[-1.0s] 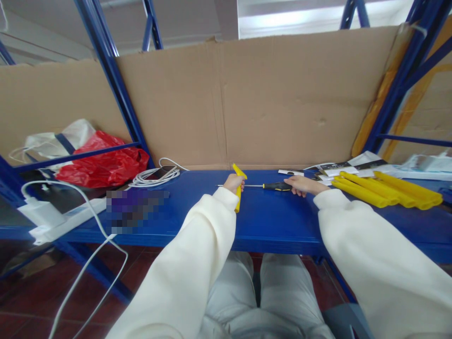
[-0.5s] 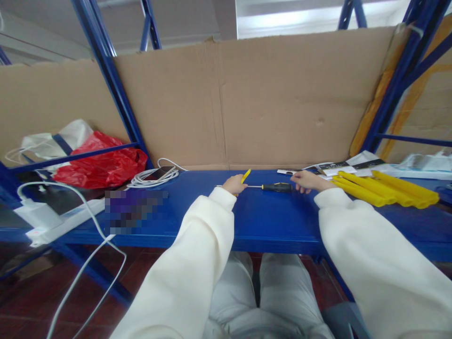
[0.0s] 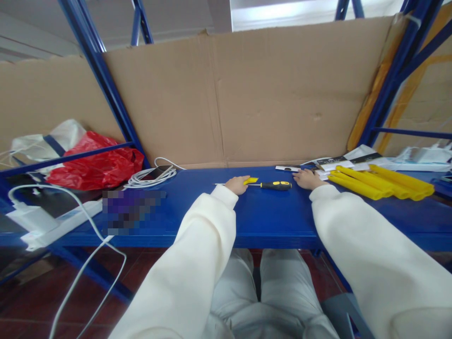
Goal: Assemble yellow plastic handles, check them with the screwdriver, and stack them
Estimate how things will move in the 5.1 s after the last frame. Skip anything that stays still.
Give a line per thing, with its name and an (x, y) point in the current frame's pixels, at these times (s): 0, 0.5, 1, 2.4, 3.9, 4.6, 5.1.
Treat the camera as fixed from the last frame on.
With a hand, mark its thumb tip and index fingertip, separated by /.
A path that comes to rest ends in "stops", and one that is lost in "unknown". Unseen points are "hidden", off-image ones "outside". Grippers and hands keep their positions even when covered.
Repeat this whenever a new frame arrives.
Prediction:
yellow plastic scraper handle: (248, 182) (248, 182) (255, 174) (259, 170) stops
left hand: (247, 185)/(250, 176) (247, 186)/(250, 177) (253, 180)/(259, 170) (257, 178)/(262, 167) (252, 186)/(266, 171) stops
right hand: (294, 176)/(289, 175) (294, 181)/(293, 183) (276, 170)/(276, 172) (261, 172)/(269, 169) (270, 171)/(270, 169) (301, 177)/(297, 172) (299, 175)/(296, 175)

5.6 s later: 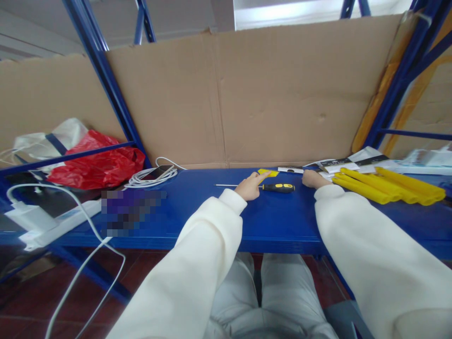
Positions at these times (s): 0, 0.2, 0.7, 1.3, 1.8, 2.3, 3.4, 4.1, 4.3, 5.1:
yellow plastic scraper handle: (263, 174) (263, 174) (263, 177) (261, 189) stops
left hand: (255, 187)/(270, 172) (255, 187)/(270, 172) (259, 186)/(270, 168) (270, 187)/(269, 166) (271, 186)/(269, 167) stops
right hand: (304, 180)/(301, 178) (302, 179)/(298, 177) (284, 172)/(287, 173) (268, 170)/(272, 169) (268, 170)/(273, 171) (266, 171)/(273, 173) (267, 169)/(275, 170) (269, 168)/(272, 169) (271, 168)/(273, 170) (271, 166)/(278, 166)

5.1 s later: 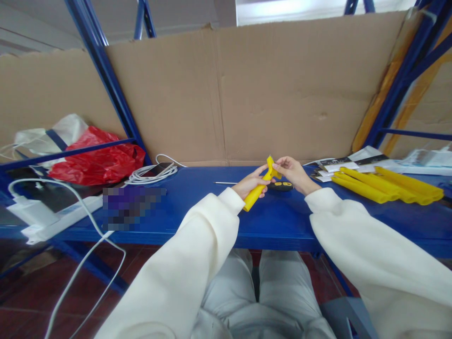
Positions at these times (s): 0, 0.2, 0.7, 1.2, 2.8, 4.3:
yellow plastic scraper handle: (261, 186) (261, 186) (258, 181) (246, 180) stops
black and yellow screwdriver: (270, 185) (270, 185) (270, 185) (267, 185) hidden (316, 155)
left hand: (272, 183)/(272, 163) (272, 182)/(273, 162) (270, 173)/(267, 158) (251, 174)/(245, 162) (255, 176)/(250, 166) (254, 178)/(252, 167)
right hand: (269, 164)/(277, 165) (271, 162)/(276, 162) (269, 162)/(272, 160) (278, 191)/(279, 187) unknown

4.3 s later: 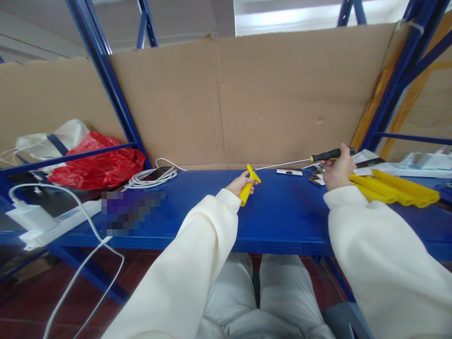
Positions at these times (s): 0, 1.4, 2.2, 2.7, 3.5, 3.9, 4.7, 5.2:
black and yellow screwdriver: (314, 158) (300, 158) stops
left hand: (253, 182)/(252, 171) (249, 181)/(241, 167) stops
right hand: (339, 146)/(343, 151) (333, 147)/(326, 152) (331, 146)/(327, 155) (329, 146)/(322, 152) (326, 147)/(322, 155) (322, 148)/(325, 156) (327, 149)/(326, 155) (328, 149)/(332, 156)

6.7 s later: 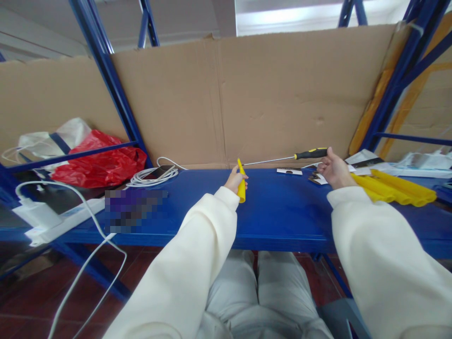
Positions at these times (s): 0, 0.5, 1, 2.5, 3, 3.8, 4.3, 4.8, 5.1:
black and yellow screwdriver: (297, 156) (298, 158) (297, 156) (296, 159) (296, 159) (297, 158) (296, 157) (300, 163) (303, 168)

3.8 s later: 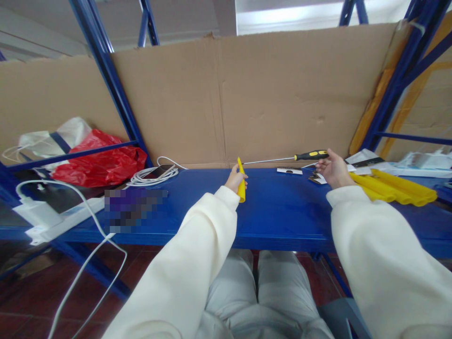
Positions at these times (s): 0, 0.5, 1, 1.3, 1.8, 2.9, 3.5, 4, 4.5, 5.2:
yellow plastic scraper handle: (242, 182) (241, 181) (243, 182) (242, 183) (244, 184) (242, 182) (242, 180) (241, 180) (236, 178) (228, 173)
black and yellow screwdriver: (297, 157) (296, 156) (300, 163) (303, 167) (295, 171) (291, 182) stops
black and white packaging card: (290, 171) (290, 171) (290, 171) (290, 171) (290, 171) (290, 171) (286, 170) (286, 165) (275, 165) (262, 167)
left hand: (248, 176)/(240, 164) (247, 177)/(240, 164) (247, 176)/(241, 163) (245, 178)/(240, 165) (249, 180)/(243, 172) (246, 185)/(247, 176) (245, 185)/(244, 174) (245, 185)/(246, 174) (241, 179)/(241, 174) (226, 168)/(223, 164)

